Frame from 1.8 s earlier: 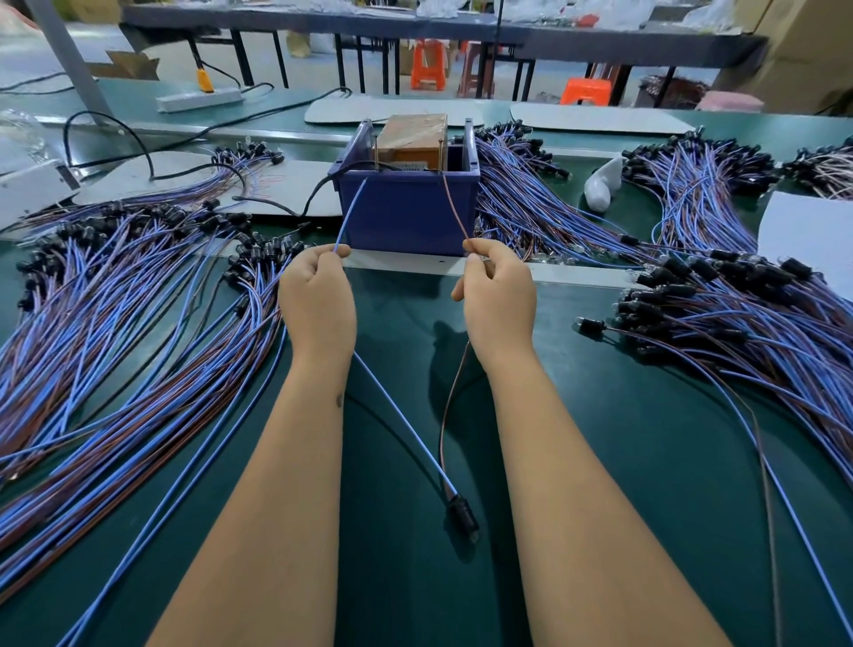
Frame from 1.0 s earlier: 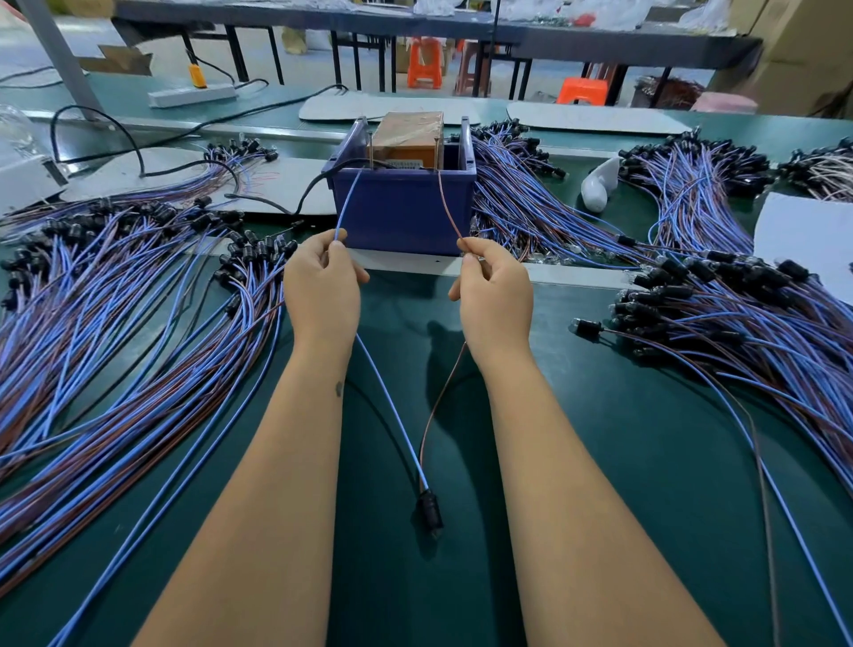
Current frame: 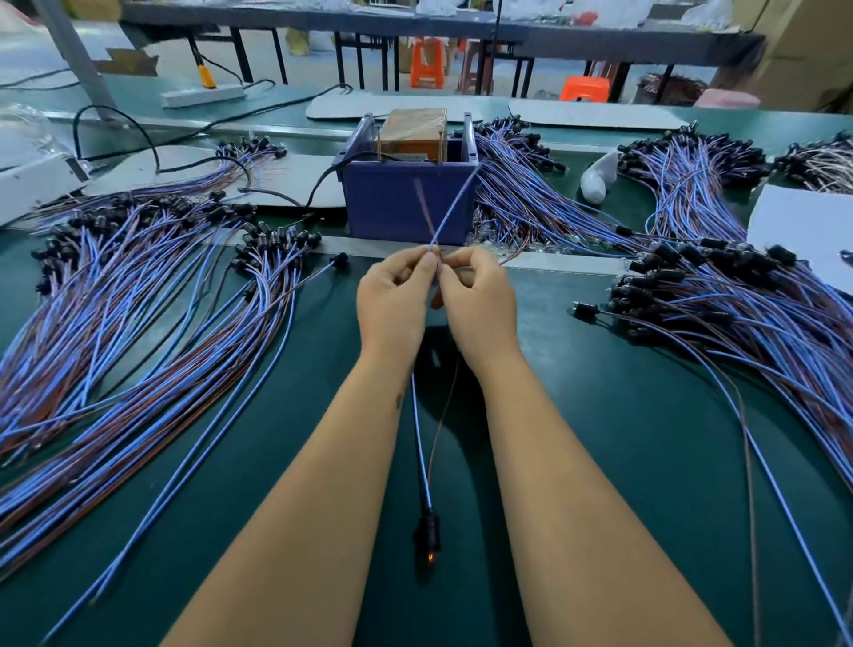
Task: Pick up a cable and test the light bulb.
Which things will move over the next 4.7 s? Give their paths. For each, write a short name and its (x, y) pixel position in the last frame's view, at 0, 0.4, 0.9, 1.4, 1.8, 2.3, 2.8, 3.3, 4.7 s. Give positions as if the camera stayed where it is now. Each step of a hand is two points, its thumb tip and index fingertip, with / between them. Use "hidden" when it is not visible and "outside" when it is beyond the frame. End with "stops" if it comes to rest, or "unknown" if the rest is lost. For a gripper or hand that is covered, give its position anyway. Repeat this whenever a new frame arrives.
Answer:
blue and brown cable with bulb: (413, 380) (451, 376) (509, 212) (721, 361) hidden hidden hidden hidden hidden
blue and brown cable with bulb: hidden hidden hidden hidden hidden hidden (250, 394) (300, 304) (457, 378)
left hand: (430, 259)/(442, 251) (407, 271)/(416, 283) (430, 262)/(438, 259) (573, 408)/(637, 398) (439, 324)/(476, 319) (423, 311)/(450, 300) (330, 326)/(309, 297) (384, 267)/(404, 258) (388, 285)/(410, 286)
right hand: (438, 265)/(439, 271) (425, 310)/(424, 308) (566, 235)/(559, 268) (802, 314)/(749, 277) (762, 228)/(735, 183) (643, 326)/(633, 348) (424, 329)/(425, 325) (497, 280)/(453, 304) (480, 290)/(456, 295)

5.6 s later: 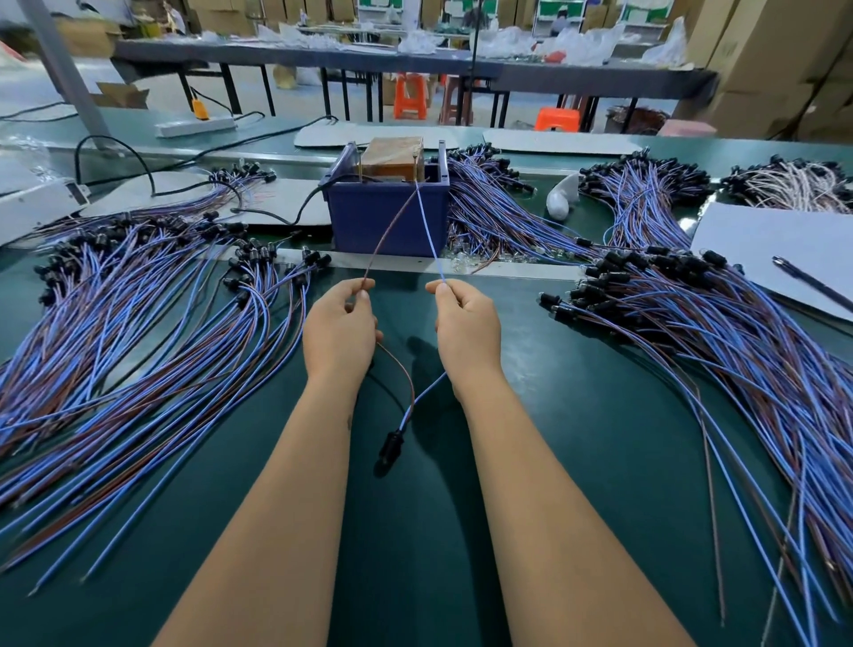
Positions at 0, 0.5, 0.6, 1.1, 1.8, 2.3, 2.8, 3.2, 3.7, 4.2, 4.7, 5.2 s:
blue and brown cable with bulb: (441, 378) (442, 376) (441, 376) (441, 377) (442, 376) (413, 368) (394, 307) (452, 320) (586, 393) (687, 387) hidden hidden
left hand: (355, 291)/(374, 281) (347, 289)/(360, 278) (344, 289)/(355, 279) (342, 288)/(351, 276) (342, 289)/(351, 277) (384, 289)/(407, 287) (357, 275)/(358, 276) (439, 322)/(447, 322) (483, 376)/(512, 370) (458, 330)/(482, 326) (312, 325)/(306, 304) (341, 327)/(341, 310)
right hand: (446, 286)/(424, 285) (447, 287)/(424, 287) (446, 288)/(423, 288) (442, 289)/(421, 288) (442, 287)/(421, 287) (409, 303)/(396, 316) (407, 323)/(414, 333) (507, 270)/(499, 258) (580, 324)/(549, 301) (607, 301)/(594, 287) (419, 328)/(393, 329) (417, 326)/(398, 328)

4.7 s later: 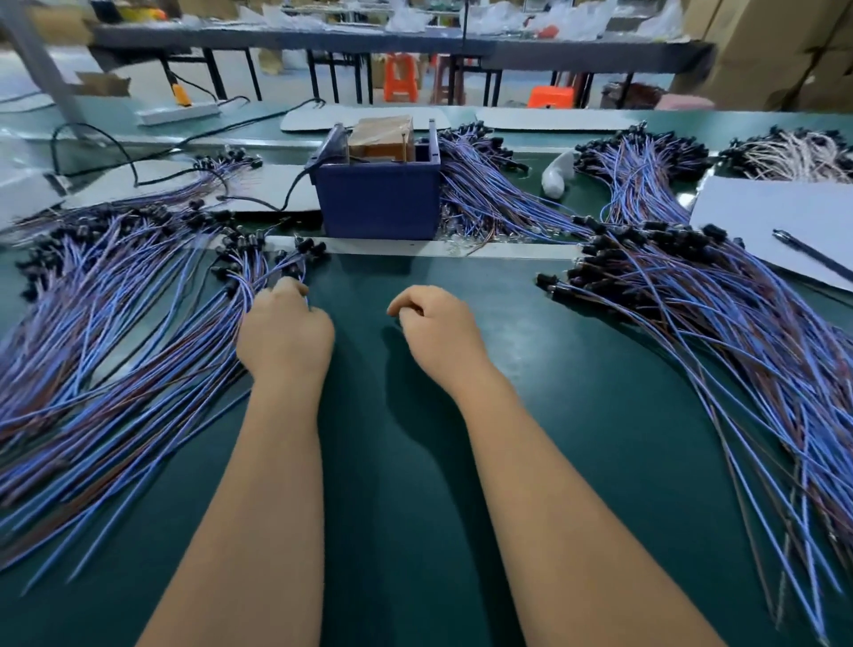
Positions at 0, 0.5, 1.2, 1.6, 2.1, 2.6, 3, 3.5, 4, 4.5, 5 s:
blue and brown cable with bulb: hidden (255, 358) (360, 322) (482, 320) (426, 346) (373, 377) (372, 365) (370, 363) stops
left hand: (300, 312)/(294, 291) (331, 314)/(331, 296) (464, 275)/(473, 267) (480, 336)/(491, 359) (404, 284)/(430, 289) (340, 288)/(363, 272) (342, 283)/(360, 265) (347, 278)/(360, 259) (344, 277)/(351, 256) stops
right hand: (411, 312)/(384, 314) (409, 310)/(389, 313) (467, 262)/(428, 269) (475, 268)/(459, 271) (408, 297)/(401, 297) (448, 278)/(436, 277) (450, 259)/(438, 251) stops

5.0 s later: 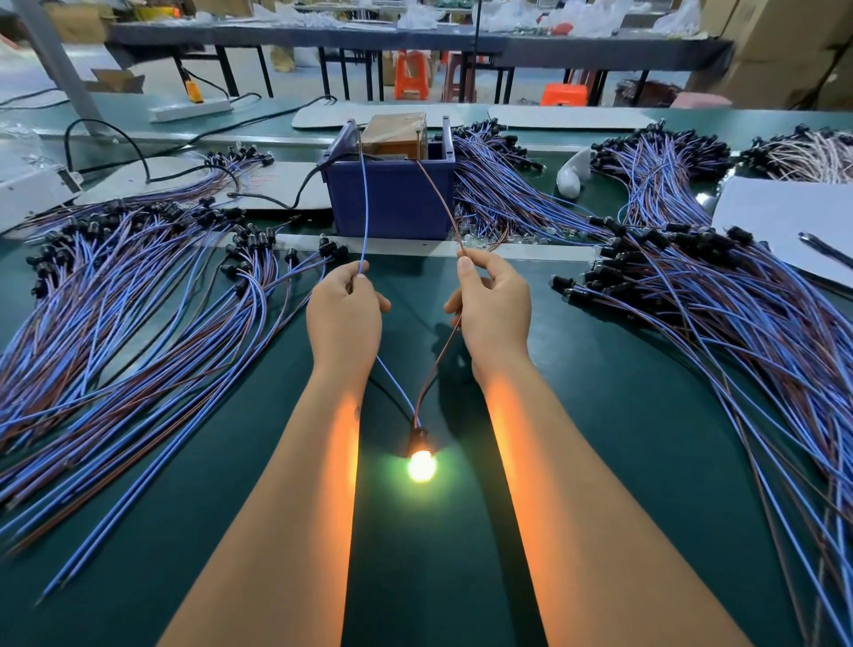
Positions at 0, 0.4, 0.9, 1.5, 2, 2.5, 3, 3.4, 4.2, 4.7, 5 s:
blue and brown cable with bulb: (380, 362) (379, 359) (409, 346) (435, 243) (552, 380) (761, 366) hidden hidden hidden hidden hidden
blue and brown cable with bulb: hidden hidden hidden hidden hidden hidden hidden hidden (266, 339) (261, 336) (324, 307)
left hand: (352, 281)/(362, 260) (351, 279)/(363, 257) (412, 262)/(421, 268) (374, 253)/(388, 263) (486, 369)/(524, 334) (490, 333)/(512, 327) (315, 307)/(309, 276) (332, 305)/(307, 300) (331, 274)/(328, 272) (344, 297)/(357, 293) (429, 295)/(461, 269)
right hand: (467, 260)/(457, 249) (468, 259)/(458, 249) (418, 271)/(411, 272) (481, 247)/(474, 250) (558, 295)/(532, 276) (681, 286)/(664, 268) (450, 311)/(432, 307) (441, 316)/(430, 317) (442, 312)/(430, 316) (446, 311)/(431, 314) (473, 268)/(443, 267)

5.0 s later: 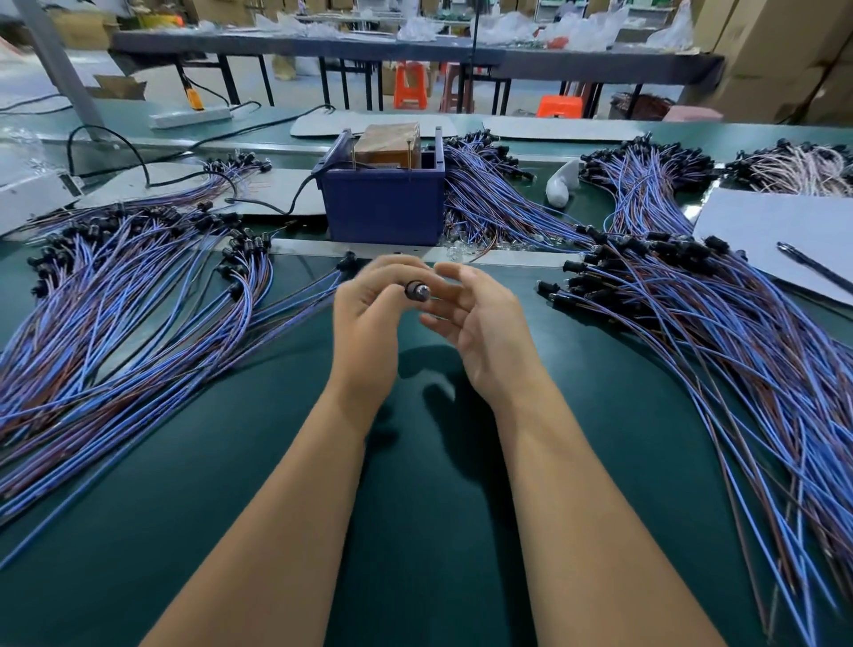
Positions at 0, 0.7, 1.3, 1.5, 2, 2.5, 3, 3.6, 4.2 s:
blue and brown cable with bulb: (313, 307) (437, 260) (416, 323) (429, 328) (452, 324) (449, 322) (446, 321) stops
left hand: (414, 297)/(445, 273) (403, 294)/(430, 288) (415, 280)/(424, 280) (393, 275)/(403, 277) (367, 269)/(378, 270) (365, 274)/(378, 289) (350, 273)/(359, 295) (341, 268)/(362, 274) (338, 265)/(360, 271)
right hand: (459, 273)/(430, 271) (453, 278)/(447, 267) (412, 305)/(399, 309) (424, 295)/(412, 300) (458, 281)/(449, 276) (457, 280)/(448, 279) (453, 282)/(443, 282) stops

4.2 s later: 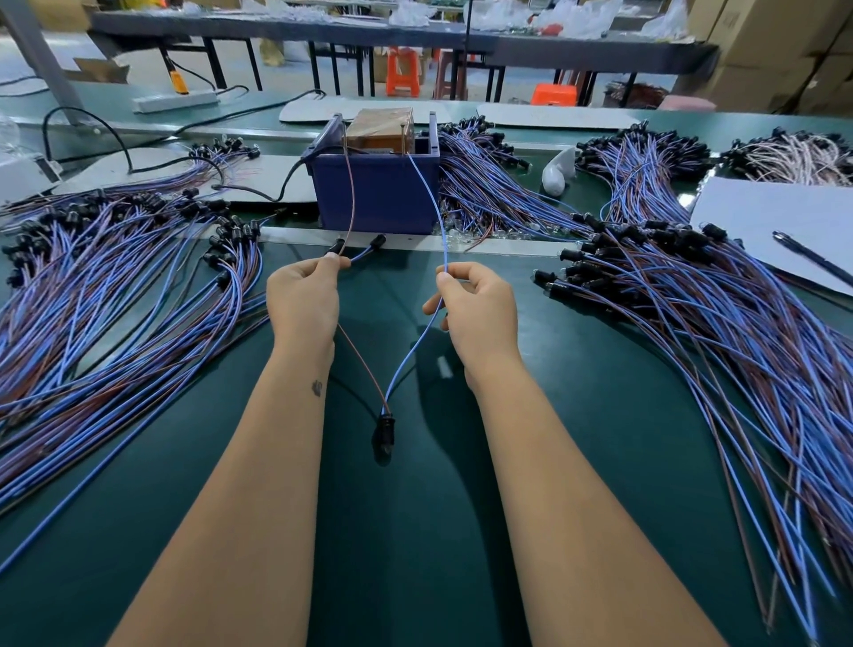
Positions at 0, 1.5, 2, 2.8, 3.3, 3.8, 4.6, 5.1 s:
blue and brown cable with bulb: (437, 311) (399, 319) (388, 286) (425, 323) (559, 345) (719, 358) hidden hidden
blue and brown cable with bulb: (232, 344) (232, 344) (232, 344) (232, 344) (232, 344) (232, 344) (249, 339) (315, 288)
left hand: (330, 253)/(353, 260) (392, 261)/(408, 264) (329, 229)/(342, 243) (408, 276)/(427, 306) (482, 358)/(538, 358) (350, 281)/(374, 263) (321, 284)/(335, 279) (368, 255)/(385, 283)
right hand: (444, 270)/(434, 273) (406, 281)/(395, 283) (379, 300)/(396, 325) (486, 282)/(470, 260) (568, 272)/(559, 255) (623, 248)/(630, 212) (454, 298)/(435, 297) (465, 256)/(412, 271)

